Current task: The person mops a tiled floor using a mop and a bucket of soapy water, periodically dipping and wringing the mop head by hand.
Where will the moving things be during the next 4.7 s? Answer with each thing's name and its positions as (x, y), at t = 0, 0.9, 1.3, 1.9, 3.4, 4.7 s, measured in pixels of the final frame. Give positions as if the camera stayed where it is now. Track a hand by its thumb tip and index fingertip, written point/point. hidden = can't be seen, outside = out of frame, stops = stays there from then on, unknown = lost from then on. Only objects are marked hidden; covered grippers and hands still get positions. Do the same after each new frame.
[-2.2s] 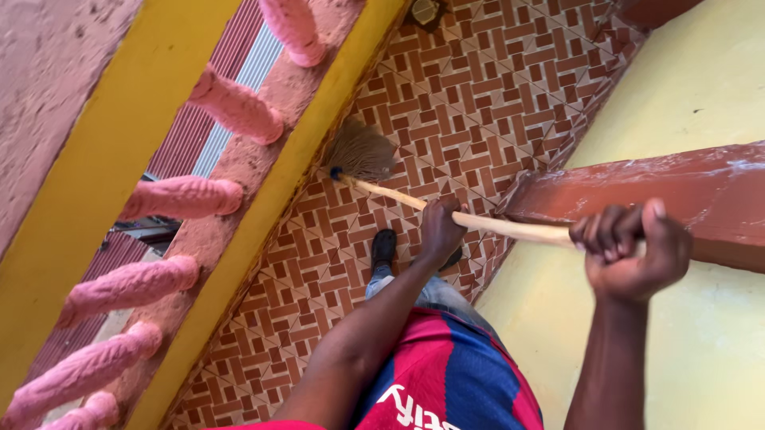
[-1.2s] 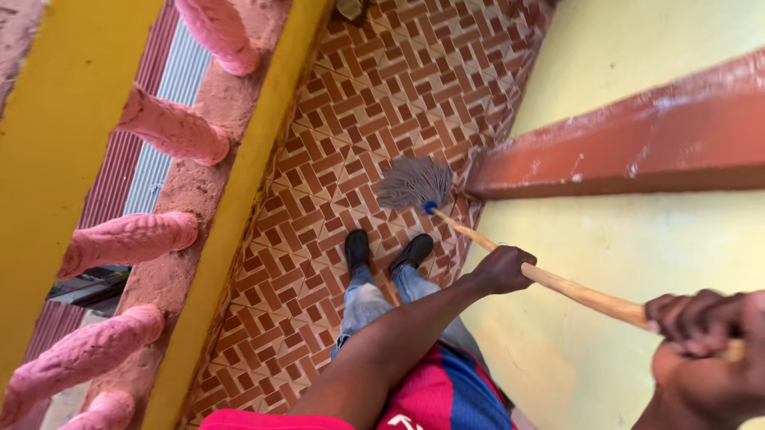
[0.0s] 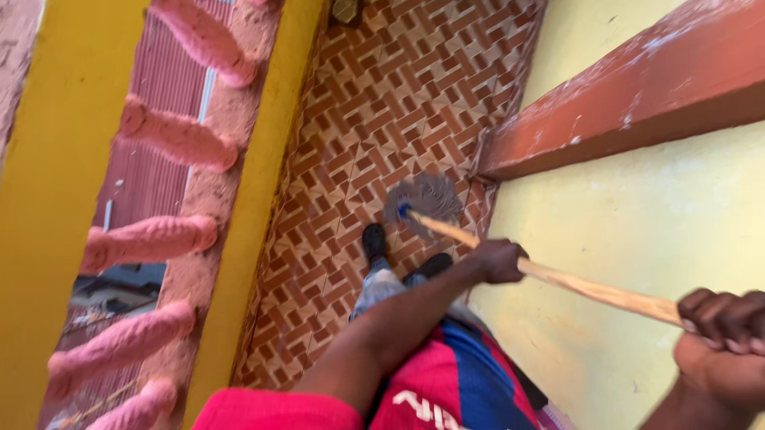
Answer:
string mop with wooden handle: (464, 236) (373, 230) (348, 196) (302, 300) outside outside
left hand: (520, 276)/(526, 267) (440, 228)/(440, 220) (417, 198)/(413, 193) (354, 244)/(347, 243) outside outside
right hand: outside/(747, 343) (558, 192)/(571, 239) (425, 220)/(434, 242) (383, 135)/(407, 172) outside outside

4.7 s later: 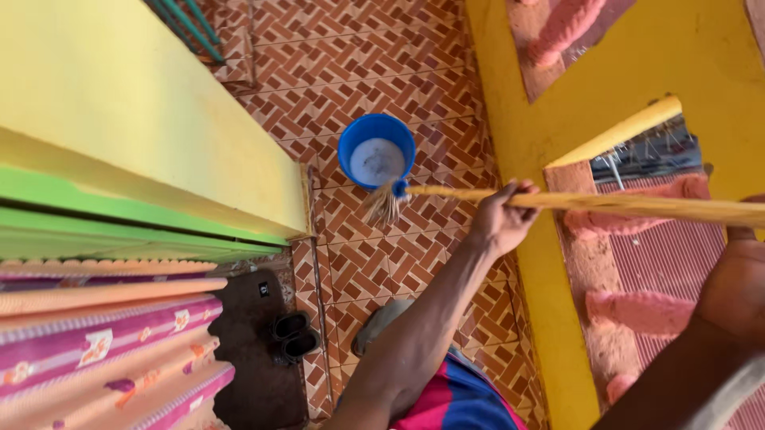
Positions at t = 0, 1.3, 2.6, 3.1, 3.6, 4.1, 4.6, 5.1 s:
string mop with wooden handle: (478, 195) (388, 156) (389, 159) (386, 159) (384, 159) (379, 160) (378, 133) (382, 145)
left hand: (514, 183)/(518, 187) (384, 173)/(388, 176) (391, 186)/(405, 192) (377, 155)/(377, 156) (369, 144)/(369, 151) (370, 132)/(378, 154) (361, 110)/(378, 107) (392, 120)/(393, 124)
right hand: outside (401, 183)/(403, 178) (380, 139)/(379, 145) (383, 141)/(381, 146) (381, 134)/(378, 145) (377, 141)/(371, 152) (395, 120)/(369, 125) (374, 127)/(371, 139)

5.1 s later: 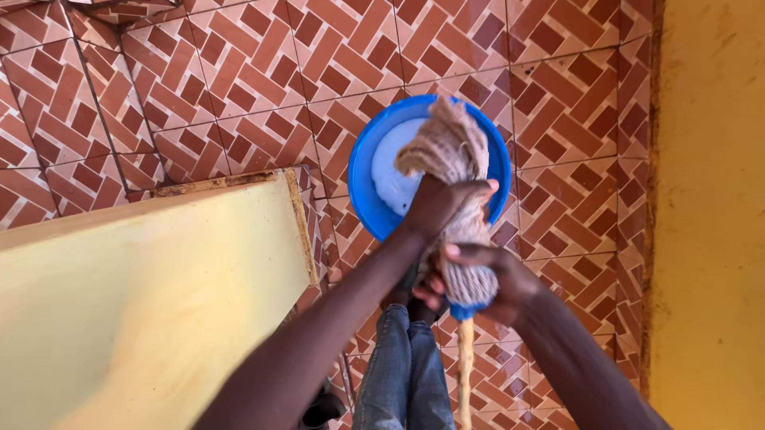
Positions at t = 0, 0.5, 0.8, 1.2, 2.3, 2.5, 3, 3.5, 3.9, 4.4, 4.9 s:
string mop with wooden handle: (467, 281) (424, 254) (433, 261) (475, 273) (444, 278) (440, 268) (454, 293) (463, 318) (488, 339) (514, 352) (452, 300)
left hand: (491, 182)/(488, 178) (453, 180)/(449, 157) (455, 183)/(435, 151) (415, 210)/(460, 205) (473, 196)/(468, 196) (458, 193)/(460, 194) (484, 219)/(444, 206) (468, 285)/(432, 243) (433, 192)/(488, 165) (531, 190)/(529, 212) (447, 180)/(443, 179)
right hand: (450, 246)/(436, 263) (414, 214)/(408, 216) (419, 221)/(413, 230) (461, 230)/(447, 247) (424, 243)/(419, 244) (421, 232)/(417, 236) (446, 262)/(429, 262) (499, 213)/(437, 209) (534, 290)/(455, 283) (473, 312)/(450, 316) (409, 245)/(423, 223)

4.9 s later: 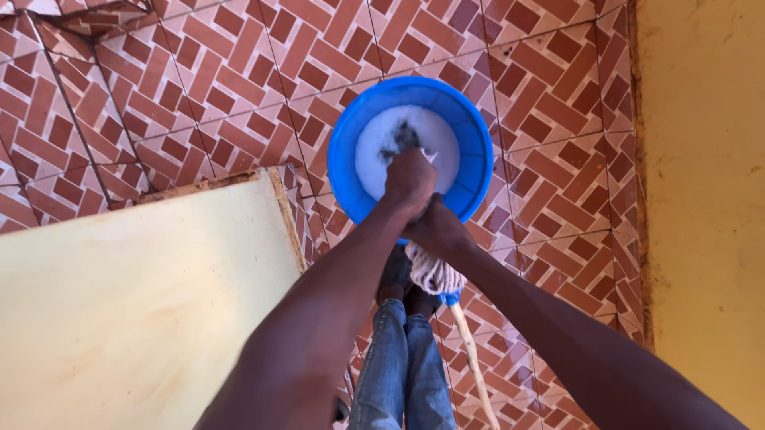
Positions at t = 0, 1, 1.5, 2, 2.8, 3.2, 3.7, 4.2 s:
string mop with wooden handle: (442, 284) (499, 327) (494, 337) (512, 348) (439, 288) (449, 307) (502, 329) outside
left hand: (429, 163)/(425, 163) (414, 188)/(501, 150) (468, 199)/(473, 227) (511, 181)/(535, 185) (438, 154)/(439, 150) (434, 170)/(438, 180) (448, 191)/(456, 203) outside
right hand: (395, 231)/(408, 209) (527, 282)/(441, 277) (543, 341)/(445, 335) (467, 332)/(448, 324) (412, 210)/(426, 210) (413, 227)/(450, 216) (471, 310)/(529, 263) outside

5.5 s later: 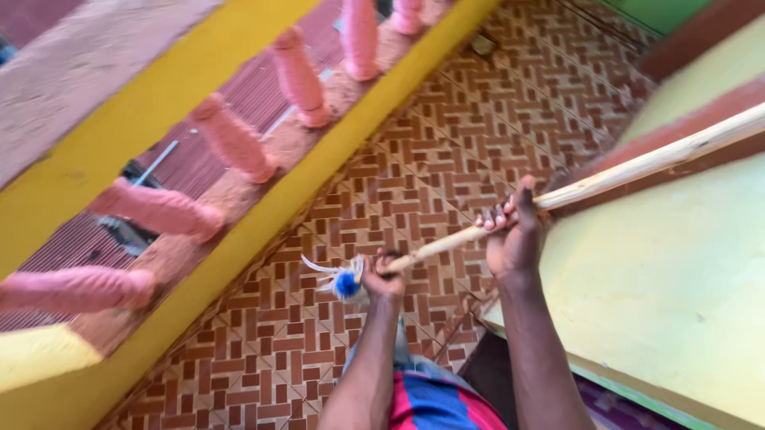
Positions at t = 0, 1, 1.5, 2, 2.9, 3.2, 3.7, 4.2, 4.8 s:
string mop with wooden handle: (460, 238) (635, 32) outside outside outside outside outside outside outside
left hand: (364, 262)/(374, 257) (579, 61)/(579, 73) outside/(637, 8) outside outside outside outside outside outside
right hand: (533, 184)/(516, 210) outside outside outside outside outside outside outside outside

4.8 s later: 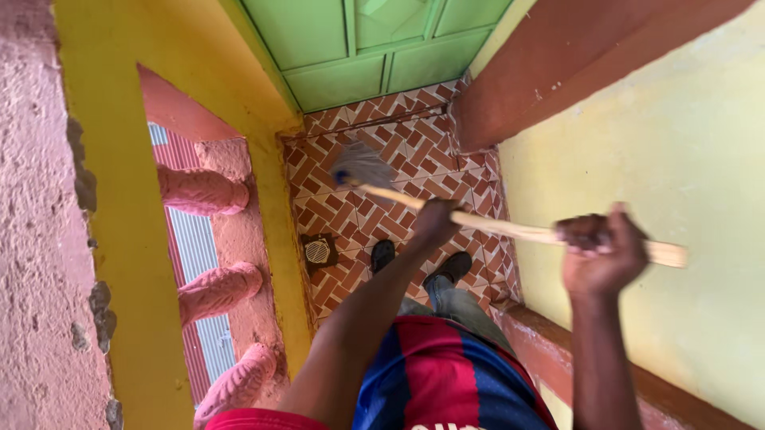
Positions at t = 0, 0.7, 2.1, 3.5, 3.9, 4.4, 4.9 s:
string mop with wooden handle: (442, 213) (467, 179) (530, 260) (607, 360) (507, 353) (464, 396) (392, 414)
left hand: (465, 222)/(466, 213) (485, 200)/(488, 198) (541, 292)/(545, 281) (600, 360)/(599, 353) (496, 332)/(497, 331) (476, 362)/(473, 358) (421, 372)/(416, 364)
right hand: (624, 209)/(612, 247) (510, 243)/(507, 265) (652, 267)/(621, 295) outside outside outside outside

